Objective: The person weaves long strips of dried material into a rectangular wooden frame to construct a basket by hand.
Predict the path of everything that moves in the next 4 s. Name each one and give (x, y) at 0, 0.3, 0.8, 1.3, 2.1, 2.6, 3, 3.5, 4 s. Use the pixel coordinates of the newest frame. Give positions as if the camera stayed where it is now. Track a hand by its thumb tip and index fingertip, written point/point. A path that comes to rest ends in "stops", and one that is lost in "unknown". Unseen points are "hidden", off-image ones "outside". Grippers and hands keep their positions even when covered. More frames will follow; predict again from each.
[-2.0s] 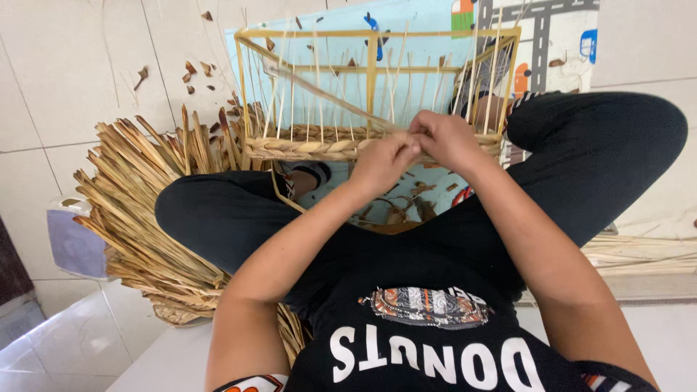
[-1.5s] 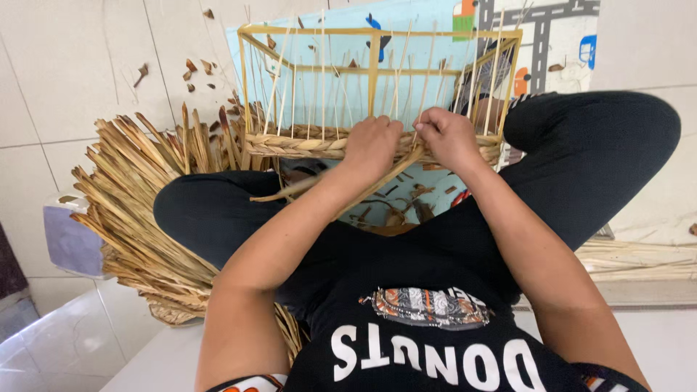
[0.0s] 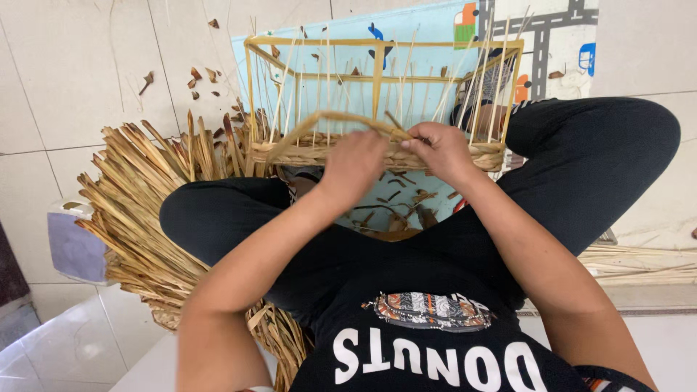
dried strip with reddish tip: hidden (373, 193) (351, 198) (353, 154) (357, 68) (323, 67) (324, 84) hidden hidden
tan dried strip: (325, 117) (337, 118) (288, 129) (286, 158) (355, 180) (355, 180) (355, 180) (294, 154) (268, 141)
left hand: (387, 173)/(390, 154) (404, 134)/(397, 130) (399, 150)/(391, 130) (382, 154)/(383, 144) (380, 121)/(379, 124) (381, 141)/(376, 127) (367, 131)/(360, 129) (368, 147)/(371, 136) (328, 138)/(327, 137)
right hand: (405, 144)/(406, 142) (410, 147)/(414, 142) (405, 154)/(404, 149) (401, 133)/(406, 137) (394, 141)/(398, 139) (391, 149)/(384, 144) (390, 133)/(391, 137) (389, 136)/(393, 139) (379, 146)/(381, 139)

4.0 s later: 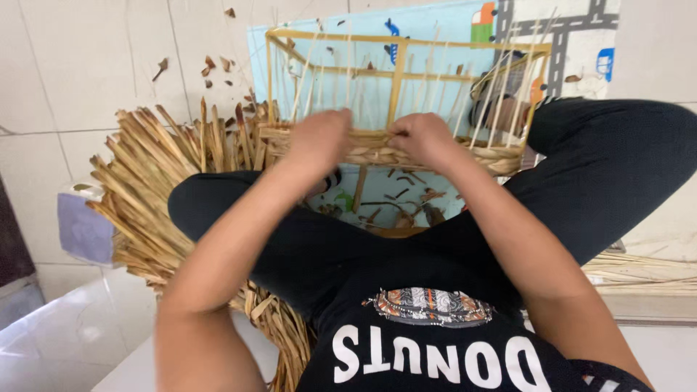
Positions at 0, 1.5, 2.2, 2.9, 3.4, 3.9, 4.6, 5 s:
rectangular basket frame with woven base: (397, 103) (420, 105) (424, 107) stops
dried strip with reddish tip: hidden (358, 216) (358, 216) (360, 105) (399, 114) hidden hidden hidden
long pale dried strip: hidden (363, 69) (397, 106) (253, 199) (245, 235) (245, 235) (233, 195) (238, 163)
left hand: (339, 133)/(338, 132) (402, 131)/(401, 123) (381, 179)/(376, 164) (359, 168)/(370, 172) (402, 138)/(401, 140) (372, 151)/(370, 147) (369, 141)/(362, 136) (391, 146)/(389, 146)
right hand: (389, 143)/(391, 136) (423, 129)/(425, 118) (321, 150)/(323, 137) (408, 137)/(413, 136) (414, 143)/(414, 138) (409, 137)/(406, 138) (389, 148)/(394, 141) (401, 140)/(406, 135)

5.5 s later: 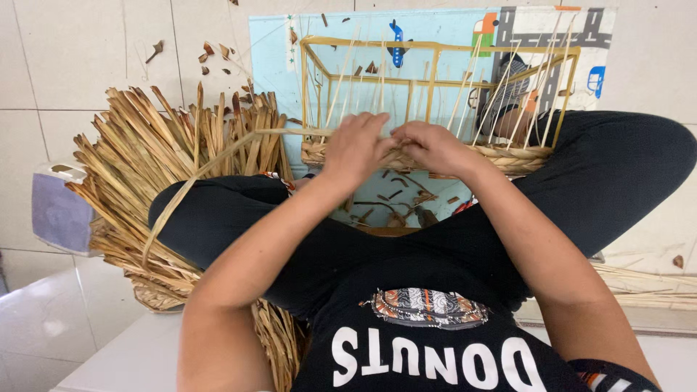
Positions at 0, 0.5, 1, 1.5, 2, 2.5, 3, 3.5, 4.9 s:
rectangular basket frame with woven base: (433, 109) (436, 106) (439, 104) (436, 105) (435, 101) (434, 98) (425, 93) (422, 100) (441, 106)
long pale dried strip: (234, 147) (243, 194) (237, 197) (243, 215) stops
long tan dried strip: hidden hidden hidden hidden hidden hidden hidden (163, 138) (224, 149)
left hand: (394, 137)/(387, 118) (377, 161)/(376, 150) (364, 141)/(366, 137) (382, 138)/(380, 139) (388, 143)/(381, 144) (306, 146)/(306, 148) (162, 203)/(151, 207) (139, 157)/(144, 151) (379, 144)/(379, 128)
right hand: (401, 150)/(393, 139) (400, 131)/(398, 132) (382, 144)/(386, 140) (393, 138)/(397, 133) (393, 136)/(394, 131) (390, 125)/(388, 125) (402, 118)/(401, 115) (392, 100)/(389, 91) (387, 131)/(388, 130)

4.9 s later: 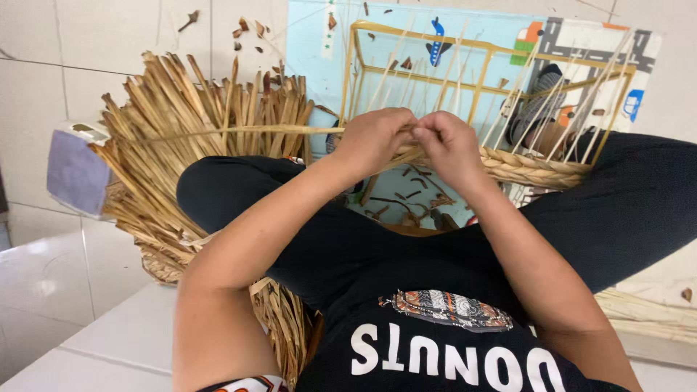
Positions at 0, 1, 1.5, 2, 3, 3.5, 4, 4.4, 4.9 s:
long pale dried strip: (381, 166) (381, 166) (287, 204) (254, 104) (255, 162) (261, 161) (237, 119) (301, 62) (263, 77)
long tan dried strip: (256, 130) (267, 139) (266, 134) (266, 134) (324, 73) (327, 126) (290, 107) (297, 113) (275, 168)
left hand: (411, 142)/(412, 126) (405, 142)/(411, 137) (410, 158)/(412, 149) (395, 134)/(392, 129) (404, 136)/(405, 145) (381, 165)/(375, 151) (369, 137)/(365, 133) (376, 130)/(371, 134) (390, 124)/(387, 124)
right hand: (419, 130)/(420, 130) (423, 128)/(426, 129) (425, 130)/(425, 131) (407, 133)/(413, 129) (406, 135)/(411, 130) (406, 129)/(403, 129) (385, 134)/(394, 130) (395, 139)/(405, 132) (398, 148)/(404, 140)

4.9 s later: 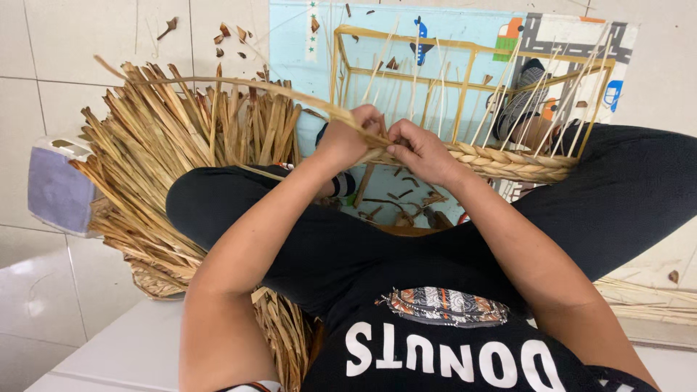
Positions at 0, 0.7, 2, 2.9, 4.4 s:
long pale dried strip: (251, 84) (243, 95) (231, 100) (233, 112) (244, 131)
long tan dried strip: (267, 174) (330, 207) (323, 74) (260, 139) (250, 102)
left hand: (380, 126)/(377, 126) (367, 149)/(367, 124) (363, 126)/(360, 129) (352, 144)/(348, 127) (355, 136)/(356, 134)
right hand: (389, 149)/(395, 142) (382, 141)/(381, 140) (373, 136)/(380, 132) (373, 129)/(369, 129) (354, 140)/(359, 145)

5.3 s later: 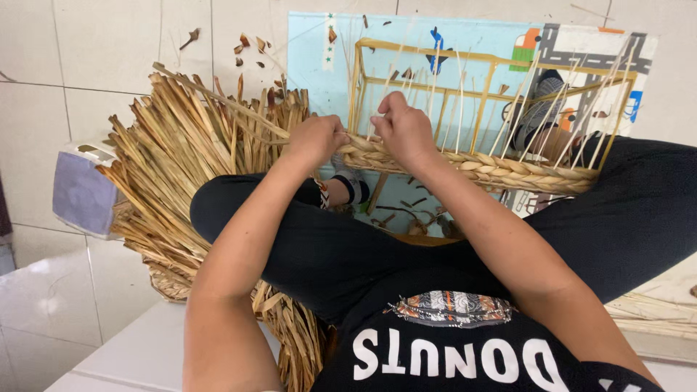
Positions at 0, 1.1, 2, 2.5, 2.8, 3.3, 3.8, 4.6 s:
rectangular basket frame with woven base: (487, 118) (484, 121) (483, 123) (481, 122) (485, 123) (491, 112) (490, 107) (456, 128)
long pale dried strip: (245, 111) (241, 124) (241, 124) (241, 124) (248, 146) (248, 129) (320, 180) (435, 261)
long tan dried strip: (256, 118) (340, 43) (352, 31) (259, 119) (243, 114) (267, 95) (293, 76) (405, 158)
left hand: (348, 139)/(338, 136) (341, 117)/(345, 112) (337, 123)/(328, 113) (266, 94)/(185, 71) (320, 134)/(325, 133) (339, 135)/(333, 129) (347, 136)/(342, 129) (365, 185)/(347, 154)
right hand: (370, 124)/(379, 119) (353, 141)/(355, 139) (353, 140)/(354, 125) (351, 140)/(349, 127) (351, 139)/(349, 134) (353, 121)/(350, 113) (356, 97)/(364, 95) (535, 173)/(543, 171)

